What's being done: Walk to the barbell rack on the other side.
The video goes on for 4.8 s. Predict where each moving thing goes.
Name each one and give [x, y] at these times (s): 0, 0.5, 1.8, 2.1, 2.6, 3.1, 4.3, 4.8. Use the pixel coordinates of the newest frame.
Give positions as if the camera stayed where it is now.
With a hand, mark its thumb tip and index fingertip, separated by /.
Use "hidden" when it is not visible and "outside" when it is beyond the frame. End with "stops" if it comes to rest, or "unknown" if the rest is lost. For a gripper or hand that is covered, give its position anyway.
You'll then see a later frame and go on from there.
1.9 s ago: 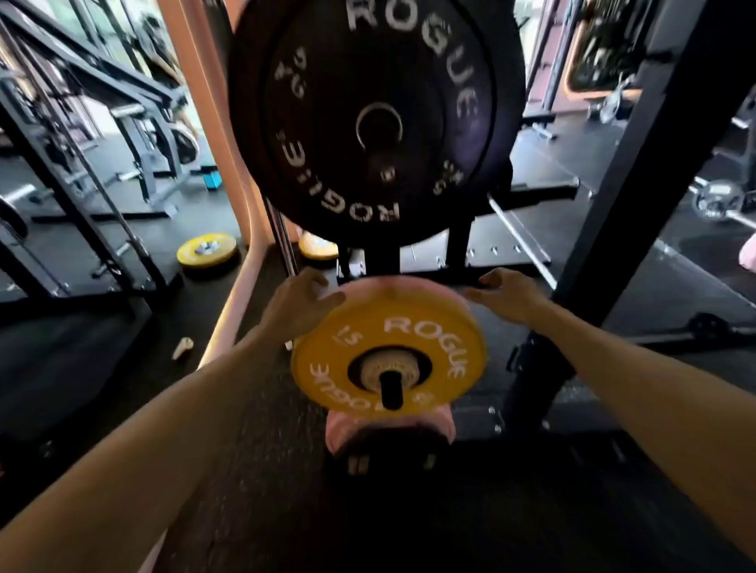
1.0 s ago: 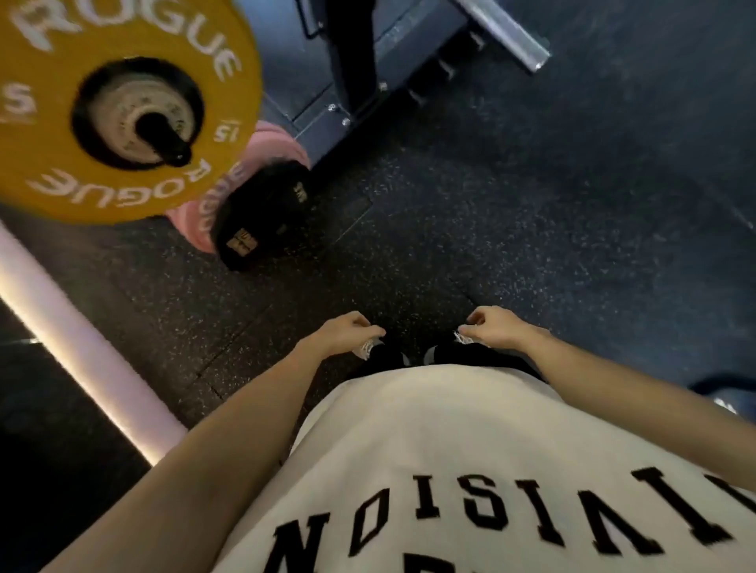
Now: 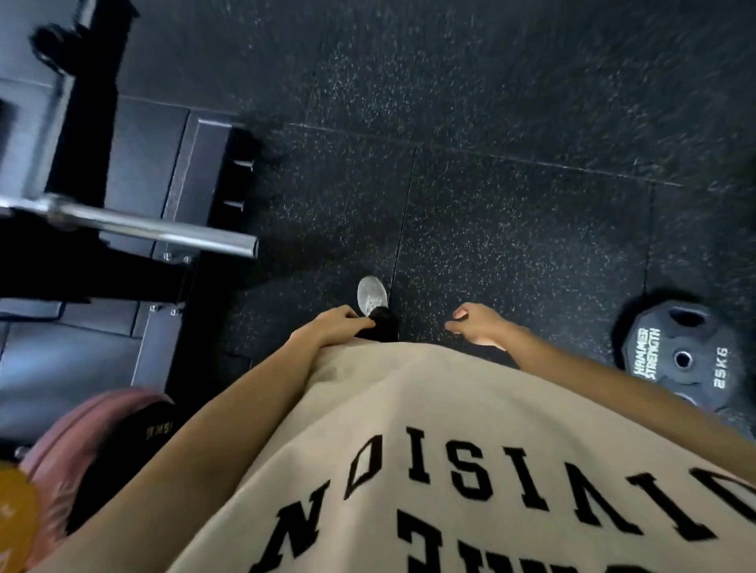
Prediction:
left hand: [375, 323]/[363, 323] [348, 139]/[335, 147] outside outside outside outside outside outside
right hand: [445, 325]/[455, 319] [434, 135]/[440, 139] outside outside outside outside outside outside

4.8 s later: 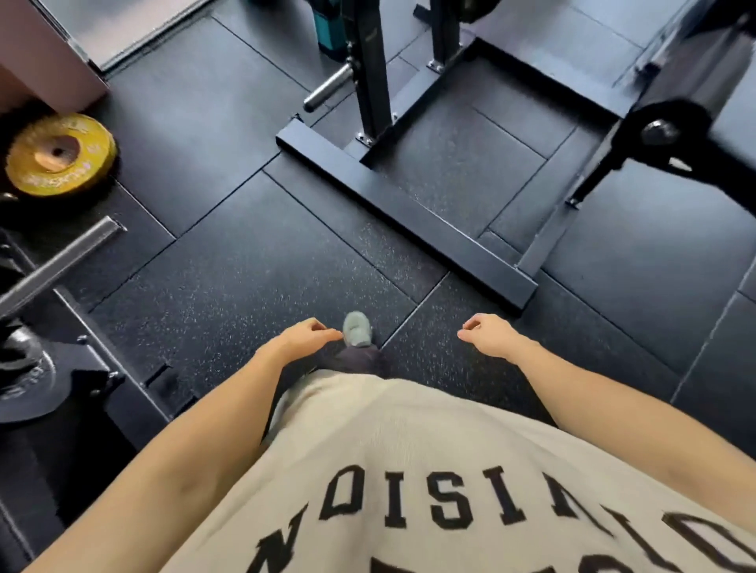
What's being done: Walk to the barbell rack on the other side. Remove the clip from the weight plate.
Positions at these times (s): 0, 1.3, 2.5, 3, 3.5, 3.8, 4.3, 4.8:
left hand: [343, 335]/[328, 336] [204, 116]/[206, 138] [120, 141]/[136, 164] outside outside outside [6, 348]/[19, 346] outside
right hand: [458, 334]/[464, 333] [253, 60]/[261, 61] [103, 95]/[105, 104] outside outside outside outside outside

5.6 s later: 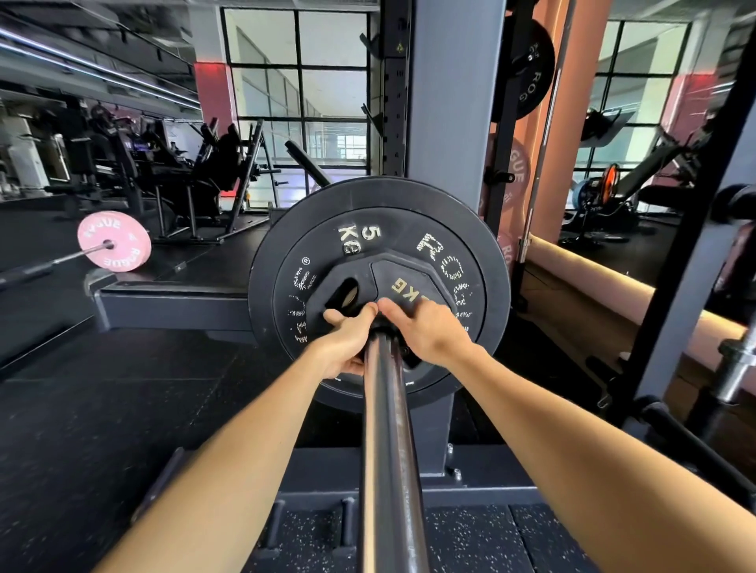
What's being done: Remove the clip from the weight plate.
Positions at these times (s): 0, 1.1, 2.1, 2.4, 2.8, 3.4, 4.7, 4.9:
black barbell collar clip: [384, 326] [383, 331] [390, 367] [394, 438] [408, 528] outside [111, 306] [139, 270]
left hand: [370, 302]/[364, 323] [378, 304]/[371, 321] [375, 347]/[359, 368] [378, 413]/[372, 439] [385, 487]/[407, 527] outside [104, 326]/[90, 282] [138, 286]/[119, 252]
right hand: [382, 299]/[404, 332] [395, 303]/[404, 328] [431, 343]/[426, 399] [447, 398]/[444, 471] [469, 463]/[460, 560] [497, 549]/outside [159, 287]/[162, 291] [182, 261]/[182, 264]

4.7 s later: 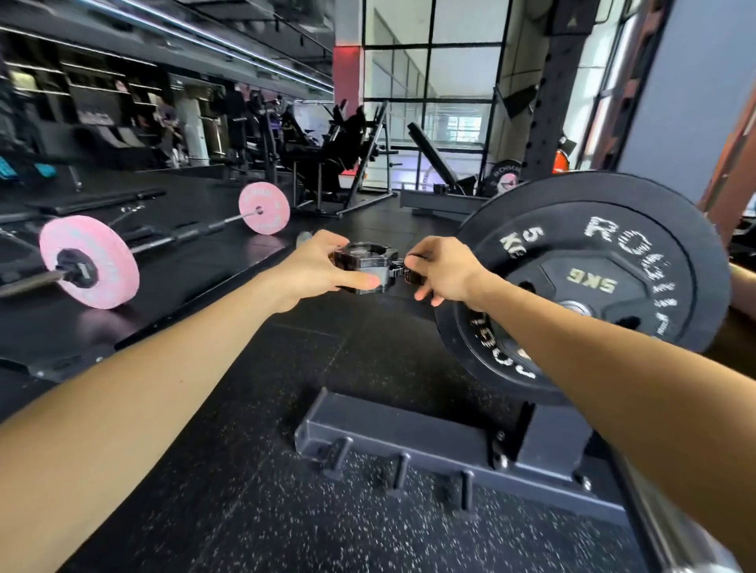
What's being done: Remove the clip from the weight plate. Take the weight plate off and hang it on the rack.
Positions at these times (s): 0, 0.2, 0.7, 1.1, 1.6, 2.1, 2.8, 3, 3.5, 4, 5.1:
black barbell collar clip: [367, 266] [363, 239] [374, 250] stops
black 5 kg Hammer Strength plate: [575, 307] [575, 307] [575, 307] [575, 307] [575, 307] [563, 316] [550, 319] [553, 330] [580, 395] [613, 465] [657, 255]
left hand: [377, 281]/[353, 245] [371, 252]/[351, 222] [378, 256]/[360, 234] [379, 255]/[348, 217] [401, 272]/[393, 256] [510, 314]/[492, 293] [518, 294]/[503, 279] [511, 309]/[501, 286] [524, 378]/[514, 338] [536, 466]/[537, 437] [583, 202]/[578, 194]
right hand: [408, 256]/[406, 259] [399, 235]/[395, 237] [406, 254]/[402, 250] [398, 235]/[408, 234] [429, 259]/[438, 251] [658, 326]/[664, 331] [631, 324]/[649, 316] [643, 332]/[654, 319] [746, 436]/[729, 410] outside outside

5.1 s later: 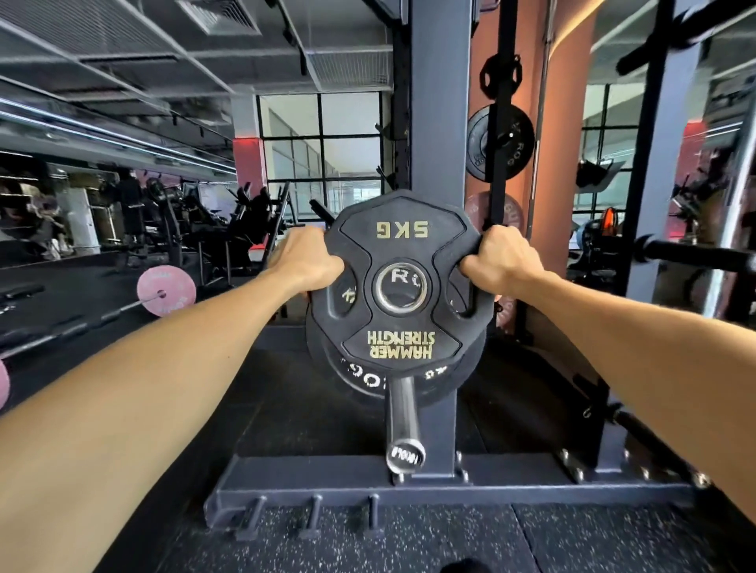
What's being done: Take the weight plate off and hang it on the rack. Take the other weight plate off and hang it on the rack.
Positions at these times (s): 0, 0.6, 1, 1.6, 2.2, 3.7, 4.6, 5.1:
black 5 kg Hammer Strength plate: [402, 287] [407, 88] outside outside outside outside stops
left hand: [327, 266]/[320, 263] outside outside outside outside outside outside outside
right hand: [472, 261]/[485, 265] outside outside outside outside outside outside outside

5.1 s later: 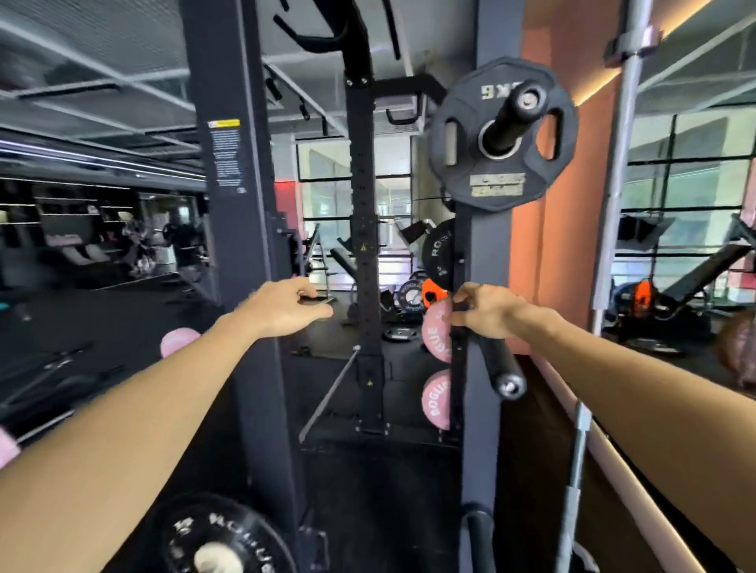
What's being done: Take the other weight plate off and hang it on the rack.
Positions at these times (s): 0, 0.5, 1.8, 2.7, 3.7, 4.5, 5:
small cream Rogue plate: [219, 561] [219, 561] [219, 561] [215, 565] outside outside outside
left hand: [323, 309]/[309, 298] [12, 322]/[13, 308] [139, 438]/[149, 429] [188, 570]/[189, 556] outside outside outside
right hand: [431, 315]/[445, 301] [175, 325]/[209, 305] [203, 465]/[225, 452] outside/[234, 562] outside outside outside

